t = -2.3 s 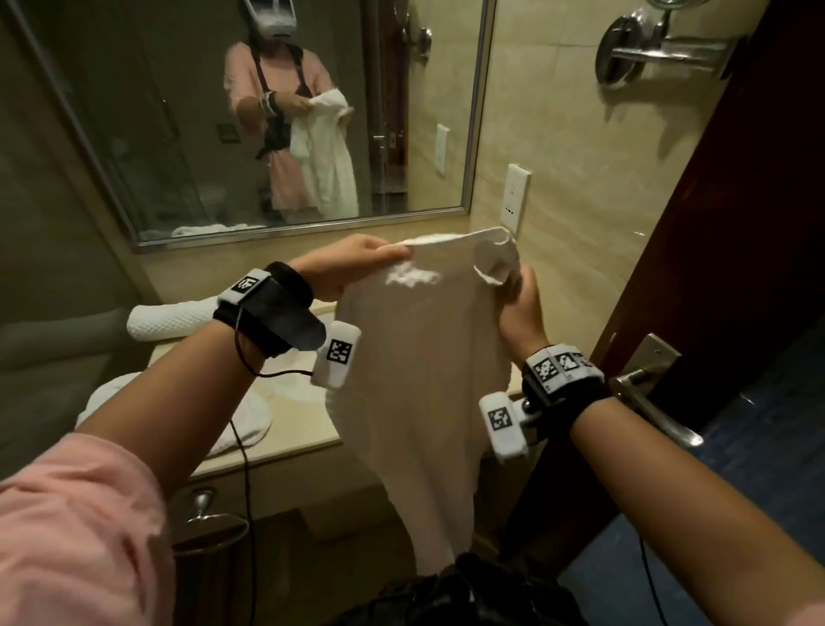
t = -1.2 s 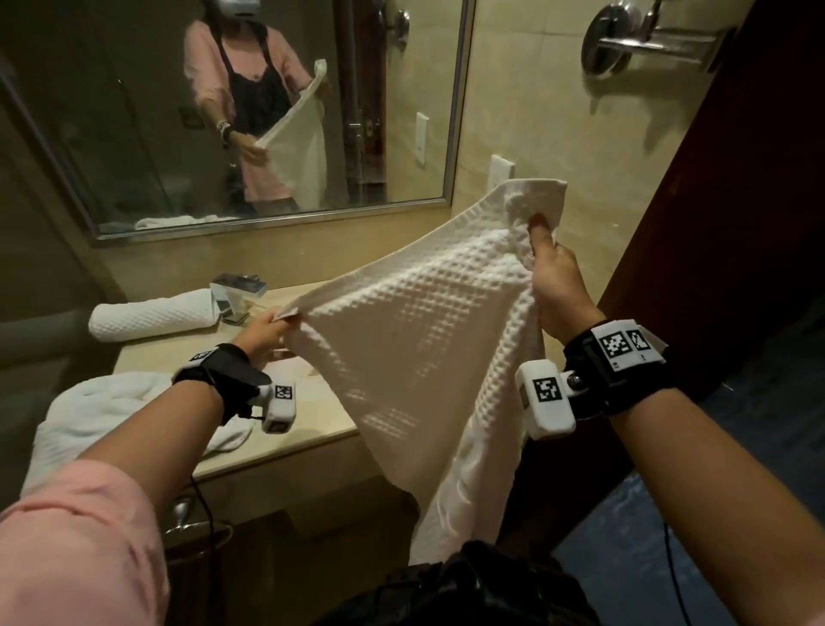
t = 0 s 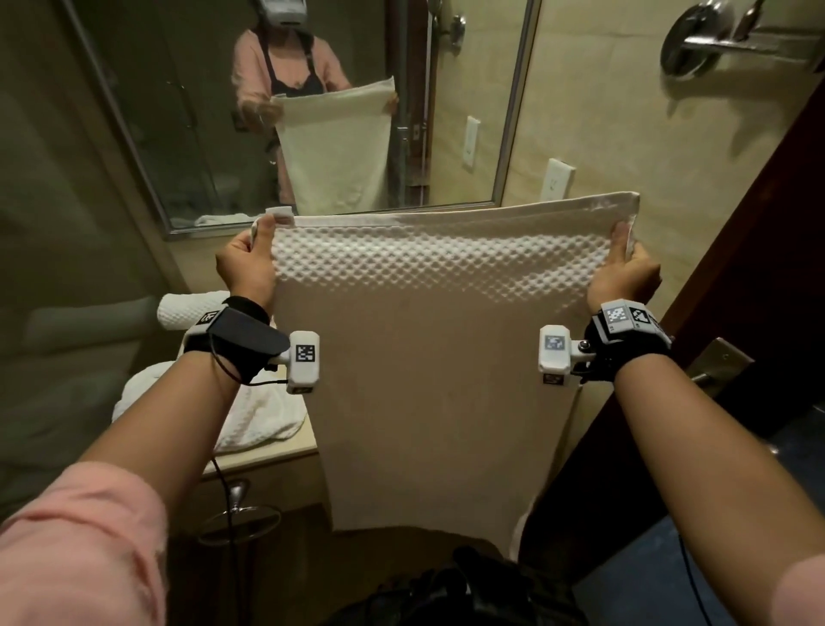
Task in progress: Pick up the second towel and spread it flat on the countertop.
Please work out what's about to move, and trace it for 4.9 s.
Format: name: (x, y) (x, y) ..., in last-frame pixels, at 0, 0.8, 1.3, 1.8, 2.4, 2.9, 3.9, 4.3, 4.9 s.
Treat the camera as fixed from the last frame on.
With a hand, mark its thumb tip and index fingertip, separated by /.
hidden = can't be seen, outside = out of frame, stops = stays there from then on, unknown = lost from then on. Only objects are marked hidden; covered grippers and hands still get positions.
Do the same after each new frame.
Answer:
white textured towel with embossed flower: (438, 381) (436, 327) (441, 328) (440, 347) (437, 356) (438, 355) (438, 347) (437, 342) (445, 344)
left hand: (267, 211)/(271, 249) (311, 200)/(312, 219) (335, 230)/(333, 243) (338, 265)/(325, 277) (338, 286)/(334, 292) (345, 291)/(344, 290) (357, 338)/(353, 344) (355, 379)/(353, 387) (361, 402)/(348, 409)
right hand: (627, 222)/(608, 264) (525, 181)/(522, 208) (497, 215)/(498, 237) (487, 248)/(488, 264) (486, 284)/(487, 274) (478, 277)/(472, 271) (512, 333)/(516, 333) unknown

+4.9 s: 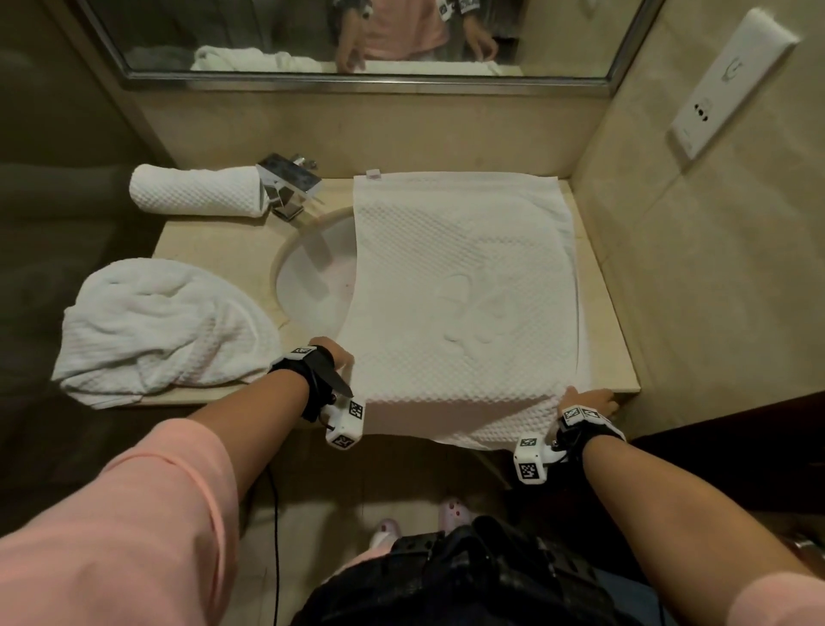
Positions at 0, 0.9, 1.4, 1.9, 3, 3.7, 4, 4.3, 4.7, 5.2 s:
left hand: (346, 359)/(332, 361) (344, 390)/(324, 380) (341, 373)/(327, 377) (340, 370)/(327, 371) (357, 388)/(325, 376) (338, 372)/(336, 379) (331, 391)/(319, 393) (329, 384)/(314, 383) stops
right hand: (570, 386)/(602, 401) (554, 397)/(592, 395) (554, 414)/(561, 418) (594, 386)/(593, 396) (563, 410)/(576, 412) (554, 382)/(573, 369) (550, 386)/(576, 366) (546, 389)/(570, 372) (546, 401)/(563, 378) (533, 374)/(535, 370)

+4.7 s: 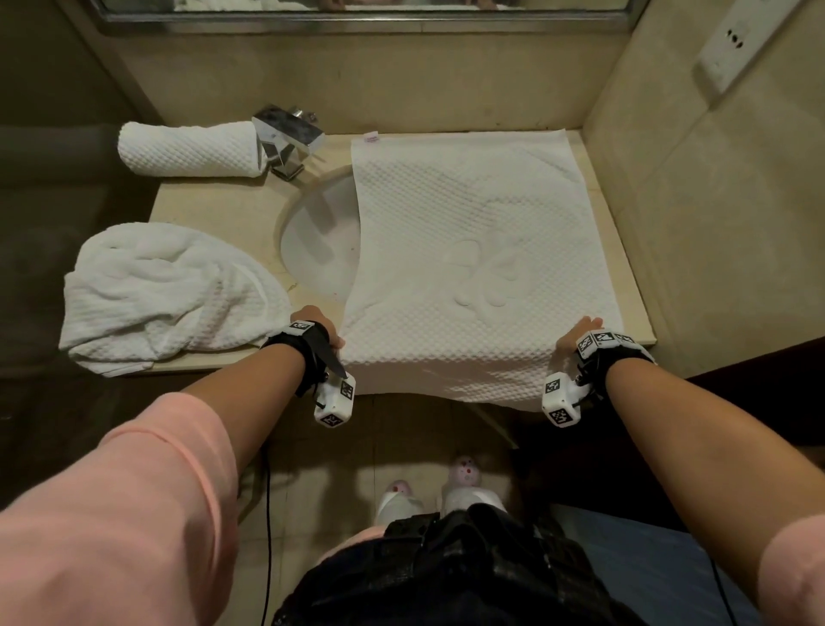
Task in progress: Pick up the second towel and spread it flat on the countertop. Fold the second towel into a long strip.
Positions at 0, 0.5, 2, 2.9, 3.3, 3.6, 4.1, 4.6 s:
white textured towel with embossed flower: (480, 263) (484, 259) (453, 230) (457, 229) (463, 220) (486, 224) (534, 247) (547, 259)
left hand: (347, 346)/(328, 345) (343, 348)/(332, 347) (363, 242)/(360, 249) (378, 219)/(379, 230) (390, 189)/(390, 187) (426, 157)/(417, 133) (523, 140)/(514, 94) (550, 148)/(543, 121)
right hand: (562, 355)/(579, 333) (551, 328)/(552, 324) (341, 291)/(365, 295) (374, 284)/(377, 289) (413, 292)/(410, 289) (476, 275)/(471, 278) (592, 260)/(602, 295) (625, 287)/(624, 301)

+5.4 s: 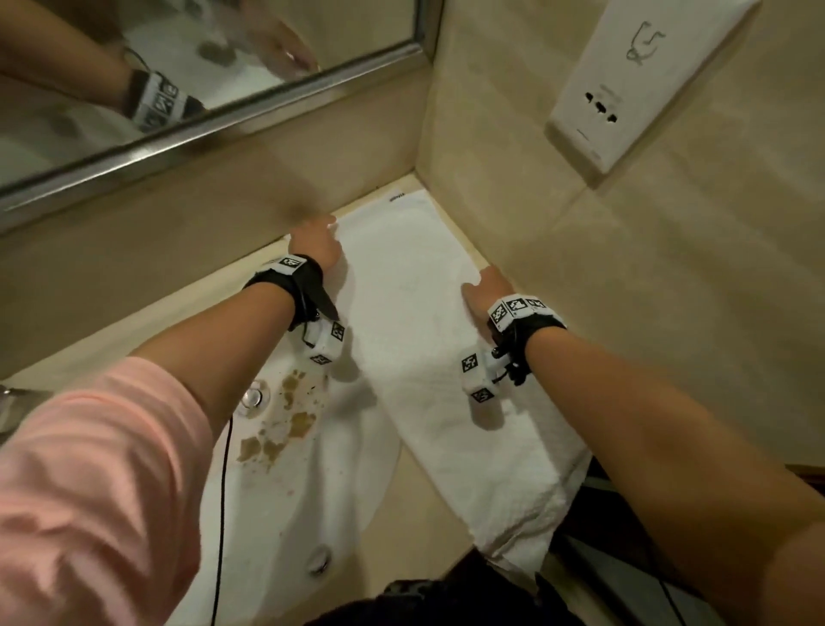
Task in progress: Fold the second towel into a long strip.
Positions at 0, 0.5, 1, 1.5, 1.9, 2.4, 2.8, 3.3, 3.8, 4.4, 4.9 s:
left hand: (333, 238)/(329, 218) (324, 235)/(315, 229) (292, 229)/(290, 235) (290, 239)/(288, 239) (287, 238)/(284, 245) (277, 246)/(275, 250) (267, 247)/(271, 252) (255, 251)/(263, 252) (316, 250)/(321, 244) (399, 291)/(367, 247) (406, 246)/(401, 238)
right hand: (468, 282)/(487, 275) (428, 207)/(438, 206) (405, 190)/(407, 193) (401, 194)/(401, 189) (392, 191)/(391, 192) (388, 193)/(393, 191) (394, 189)/(395, 199) (395, 189)/(393, 196) (395, 193)/(399, 201) (452, 263)/(460, 275) (510, 324)/(508, 335)

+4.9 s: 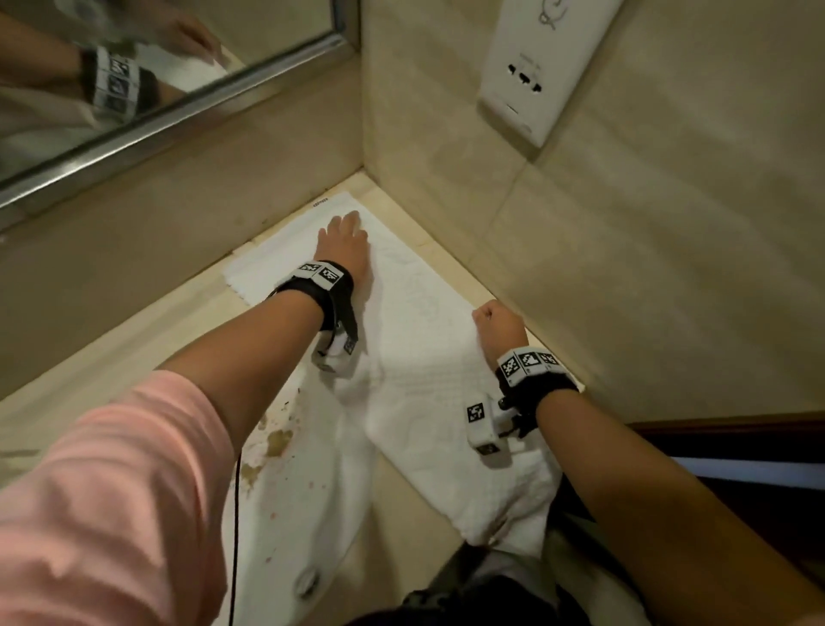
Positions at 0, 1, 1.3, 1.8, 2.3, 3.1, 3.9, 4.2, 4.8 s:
white textured towel with embossed flower: (400, 355) (407, 345) (413, 349) (402, 305) (399, 321) (414, 328) (413, 332) (406, 335) (443, 376)
left hand: (364, 247)/(359, 239) (441, 283)/(453, 279) (466, 291)/(460, 288) (511, 341)/(516, 341) (532, 341)/(526, 335) (542, 367)/(547, 369) (552, 379)/(543, 378) (538, 390)/(547, 383) (503, 459)/(500, 457)
right hand: (479, 312)/(478, 325) (507, 336)/(520, 341) (533, 367)/(538, 374) (578, 430)/(570, 428) (582, 419)/(573, 422) (577, 395)/(577, 405) (573, 419)/(569, 411) (566, 431)/(569, 430) (552, 441)/(557, 424)

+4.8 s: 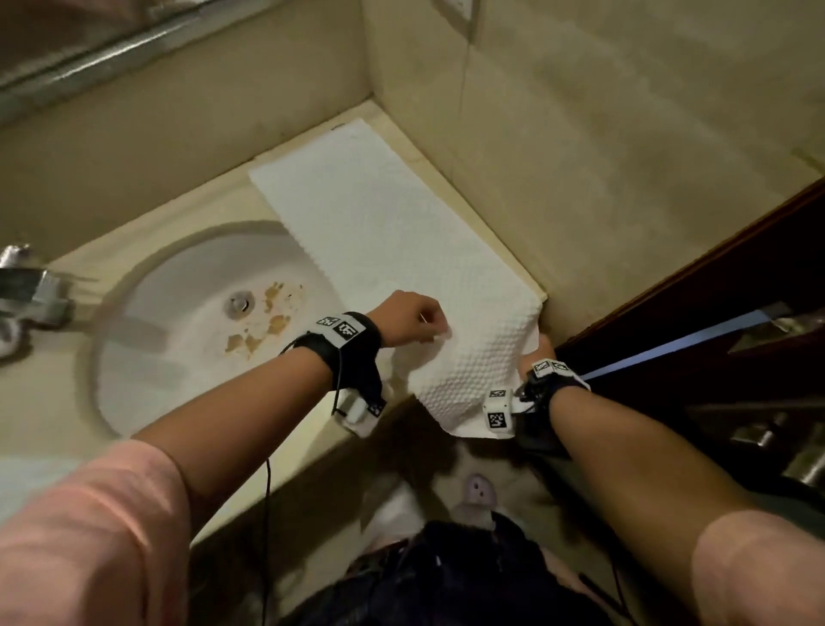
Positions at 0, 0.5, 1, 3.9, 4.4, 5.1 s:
white textured towel with embossed flower: (406, 265) (407, 277) (398, 271) (440, 350) stops
left hand: (440, 328)/(440, 330) (432, 424)/(433, 434) (459, 412)/(447, 390) (524, 507)/(504, 499) (506, 519)/(493, 516) (476, 529)/(465, 530)
right hand: (512, 347)/(525, 339) (519, 333)/(533, 320) (523, 351)/(520, 336) unknown

